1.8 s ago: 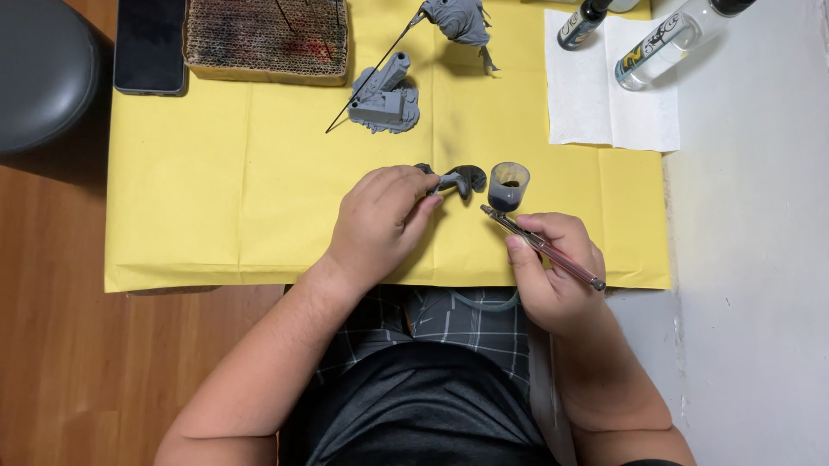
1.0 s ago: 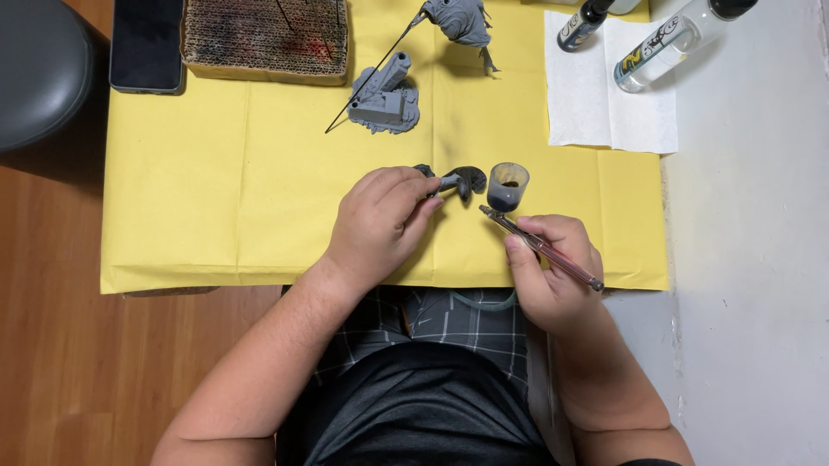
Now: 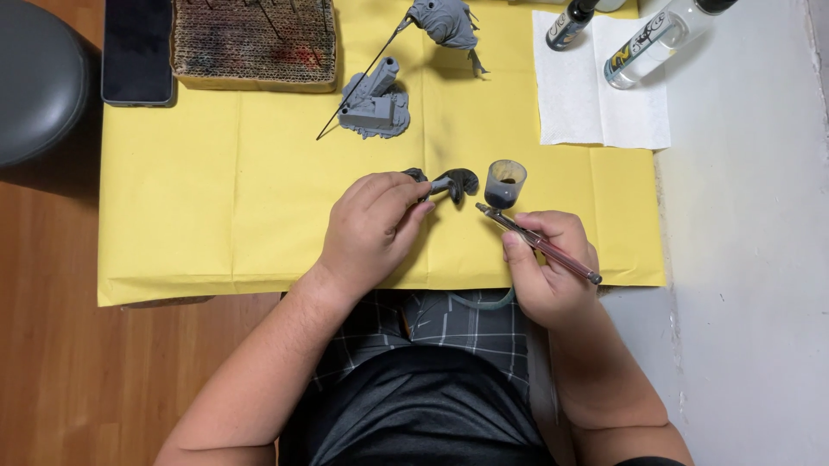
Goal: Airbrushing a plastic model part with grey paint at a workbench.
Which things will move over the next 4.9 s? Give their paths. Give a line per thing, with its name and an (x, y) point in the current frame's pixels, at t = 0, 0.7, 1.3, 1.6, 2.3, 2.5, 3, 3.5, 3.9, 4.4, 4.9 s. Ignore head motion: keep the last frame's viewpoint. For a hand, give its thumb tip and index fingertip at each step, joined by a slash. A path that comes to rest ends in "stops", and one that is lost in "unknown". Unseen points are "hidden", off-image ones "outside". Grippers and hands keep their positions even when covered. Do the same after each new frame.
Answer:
airbrush with red handle and clear cup: (525, 234) (544, 220) (528, 221) (532, 217) (528, 213) (526, 213) (545, 215) (549, 224) (556, 223) (566, 227) (521, 214)
dark grey model legs: (449, 184) (452, 181) (458, 173) (457, 172) (458, 173) (457, 172) (452, 178) (445, 178) (453, 179) (441, 171) (427, 159)
left hand: (427, 200)/(427, 187) (427, 194)/(427, 181) (433, 183)/(429, 174) (432, 184)/(428, 173) (432, 184)/(428, 173) (431, 183)/(429, 172) (432, 183)/(437, 168) (430, 142)/(449, 134) (429, 214)/(414, 196) (436, 214)/(416, 197) (406, 193)/(397, 164)
right hand: (513, 230)/(522, 218) (533, 211)/(536, 192) (519, 215)/(524, 204) (521, 212)/(528, 202) (520, 207)/(527, 198) (519, 208)/(527, 199) (533, 208)/(541, 190) (541, 218)/(546, 198) (547, 216)/(555, 197) (558, 223)/(567, 204) (508, 208)/(514, 187)

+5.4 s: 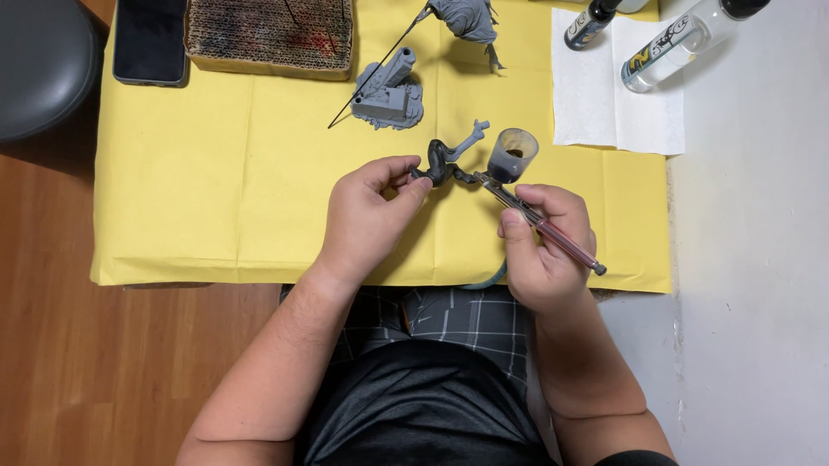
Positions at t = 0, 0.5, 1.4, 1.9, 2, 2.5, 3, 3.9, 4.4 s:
airbrush with red handle and clear cup: (527, 214) (509, 213) (543, 206) (539, 208) (546, 206) (545, 206) (562, 213) (533, 229) (556, 218)
right hand: (516, 208)/(523, 191) (501, 211)/(513, 201) (532, 198)/(543, 191) (525, 201)/(538, 193) (533, 200)/(548, 194) (534, 201)/(548, 194) (551, 207)/(562, 189) (518, 223)/(535, 216) (546, 214)/(564, 210)

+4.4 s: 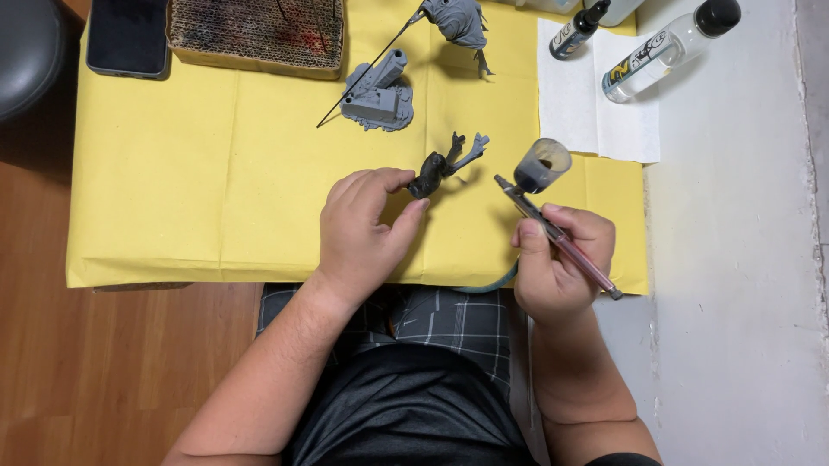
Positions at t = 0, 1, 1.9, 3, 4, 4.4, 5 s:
airbrush with red handle and clear cup: (543, 223) (522, 229) (545, 220) (544, 224) (532, 226) (531, 227) (516, 227)
left hand: (419, 201)/(410, 177) (419, 200)/(416, 181) (419, 201)/(418, 183) (413, 189)/(416, 195) stops
right hand: (533, 218)/(551, 214) (508, 224)/(524, 218) (534, 213)/(549, 208) (533, 217)/(546, 203) (519, 218)/(532, 212) (518, 219)/(533, 215) (504, 219)/(517, 214)

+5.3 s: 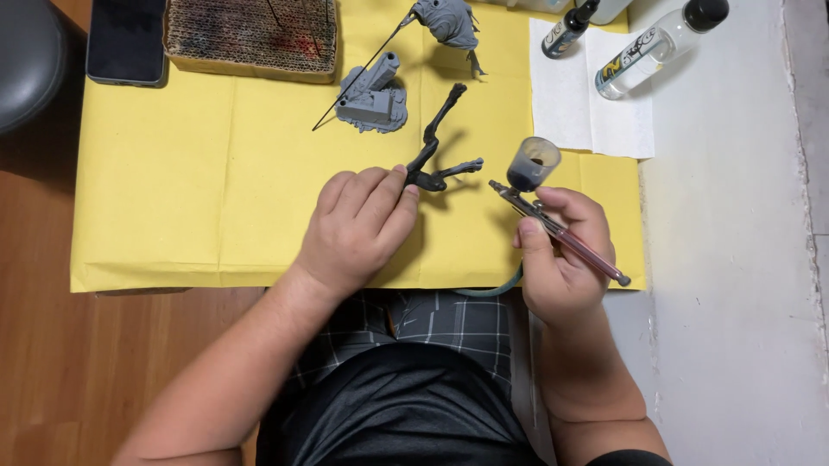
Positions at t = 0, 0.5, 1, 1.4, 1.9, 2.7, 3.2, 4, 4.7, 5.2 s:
airbrush with red handle and clear cup: (544, 221) (517, 215) (506, 207) (503, 205) (495, 207) (509, 209) (506, 215) (520, 213) (526, 215) (533, 214)
left hand: (413, 187)/(410, 193) (403, 182)/(404, 188) (401, 182)/(401, 184) (401, 182)/(403, 182) (401, 185)/(404, 180) (399, 183)/(404, 178) (399, 183)/(402, 178) (390, 176)/(389, 178) (388, 179)/(387, 176) (387, 182)/(387, 175)
right hand: (532, 213)/(541, 193) (509, 212)/(507, 193) (497, 202)/(501, 191) (493, 199)/(498, 188) (483, 202)/(488, 190) (500, 203)/(506, 194) (499, 208)/(503, 199) (511, 208)/(517, 195) (514, 210)/(520, 198) (521, 207)/(531, 199)

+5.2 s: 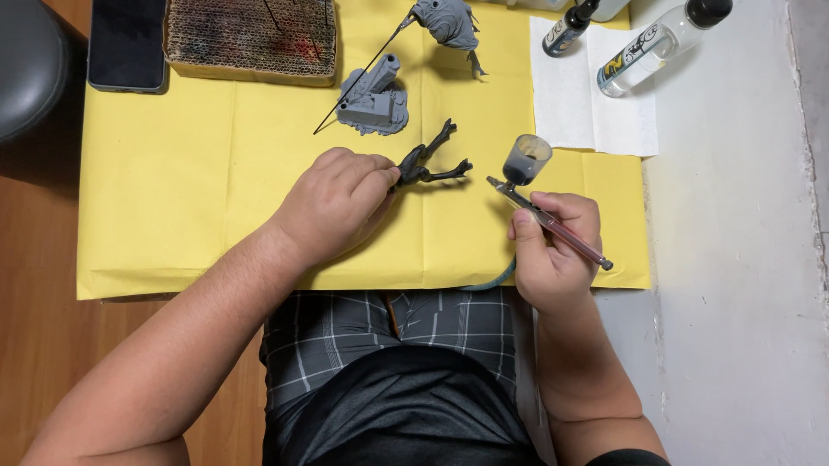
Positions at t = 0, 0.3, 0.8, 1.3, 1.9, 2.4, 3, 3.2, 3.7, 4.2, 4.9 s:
airbrush with red handle and clear cup: (536, 214) (556, 217) (541, 214) (543, 213) (542, 213) (553, 217) (532, 213) (535, 210) (526, 211) (506, 214) (516, 213)
dark grey model legs: (418, 166) (426, 170) (429, 181) (428, 181) (428, 180) (424, 187) (419, 186) stops
left hand: (389, 184)/(388, 177) (390, 194)/(392, 169) (392, 200)/(397, 178) (392, 200)/(397, 179) (391, 198)/(396, 177) (396, 188)/(399, 186) (393, 182)/(398, 186) (394, 182)/(398, 186) stops
right hand: (524, 207)/(534, 199) (546, 210)/(560, 189) (527, 209)/(539, 198) (531, 208)/(543, 199) (531, 207)/(543, 198) (542, 210)/(552, 193) (522, 208)/(532, 197) (526, 203)/(536, 195) (515, 205)/(523, 196) (495, 208)/(504, 197) (506, 209)/(514, 199)

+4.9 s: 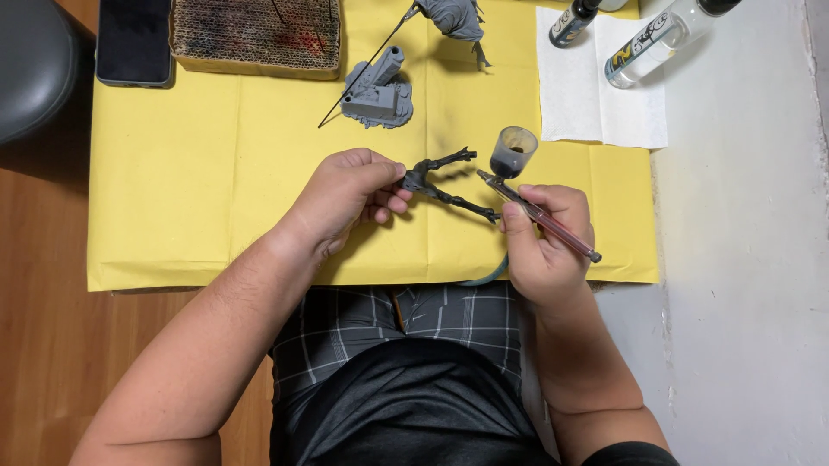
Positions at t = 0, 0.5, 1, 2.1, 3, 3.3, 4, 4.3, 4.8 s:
airbrush with red handle and clear cup: (525, 206) (505, 212) (493, 217) (569, 202) (535, 224) (524, 216) (532, 204) (520, 215) (585, 223)
dark grey model legs: (425, 179) (424, 180) (420, 178) (436, 185) (444, 175) (445, 176) (445, 178) (444, 177) (431, 169)
left hand: (405, 170)/(403, 179) (407, 172)/(405, 180) (405, 172)/(405, 178) (405, 187)/(425, 193) (422, 187)/(440, 190) (422, 188)/(440, 190) (422, 188)/(439, 191) (421, 187)/(439, 190) (419, 188)/(446, 186)
right hand: (514, 202)/(523, 192) (493, 207)/(504, 199) (492, 208)/(503, 195) (556, 194)/(570, 185) (530, 213)/(545, 193) (509, 204)/(520, 192) (518, 193)/(531, 183) (507, 203)/(518, 193) (566, 213)/(587, 189)

